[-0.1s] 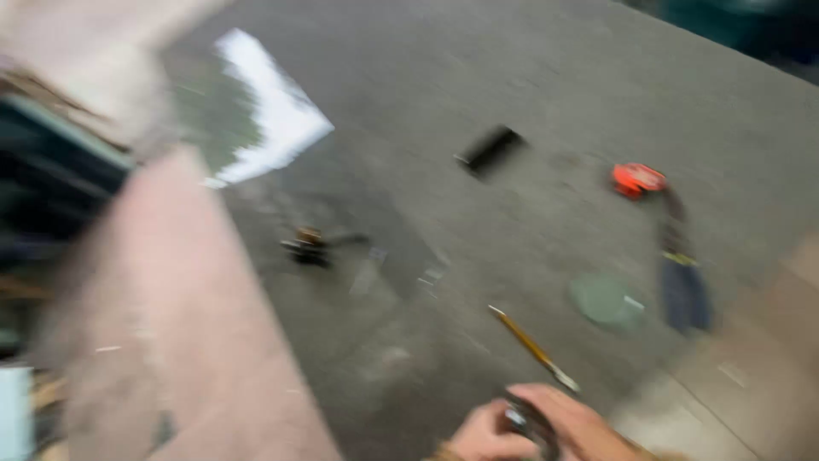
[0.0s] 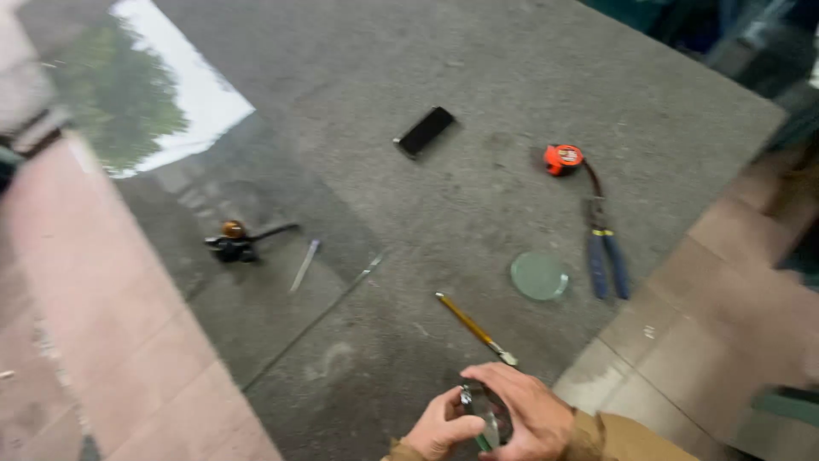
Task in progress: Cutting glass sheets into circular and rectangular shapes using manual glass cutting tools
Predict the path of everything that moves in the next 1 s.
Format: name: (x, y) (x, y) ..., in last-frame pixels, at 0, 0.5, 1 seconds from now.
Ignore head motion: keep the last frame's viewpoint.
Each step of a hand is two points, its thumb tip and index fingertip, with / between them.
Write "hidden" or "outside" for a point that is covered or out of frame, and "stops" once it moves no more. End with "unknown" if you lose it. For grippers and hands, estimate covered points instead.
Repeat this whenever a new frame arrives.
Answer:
round glass disc: (485, 415) (551, 271) (546, 275)
left hand: (481, 424)/(490, 393) (445, 450)/(431, 403) outside/(419, 428)
right hand: (478, 459)/(464, 376) (559, 303)/(548, 247) (550, 307)/(537, 246)

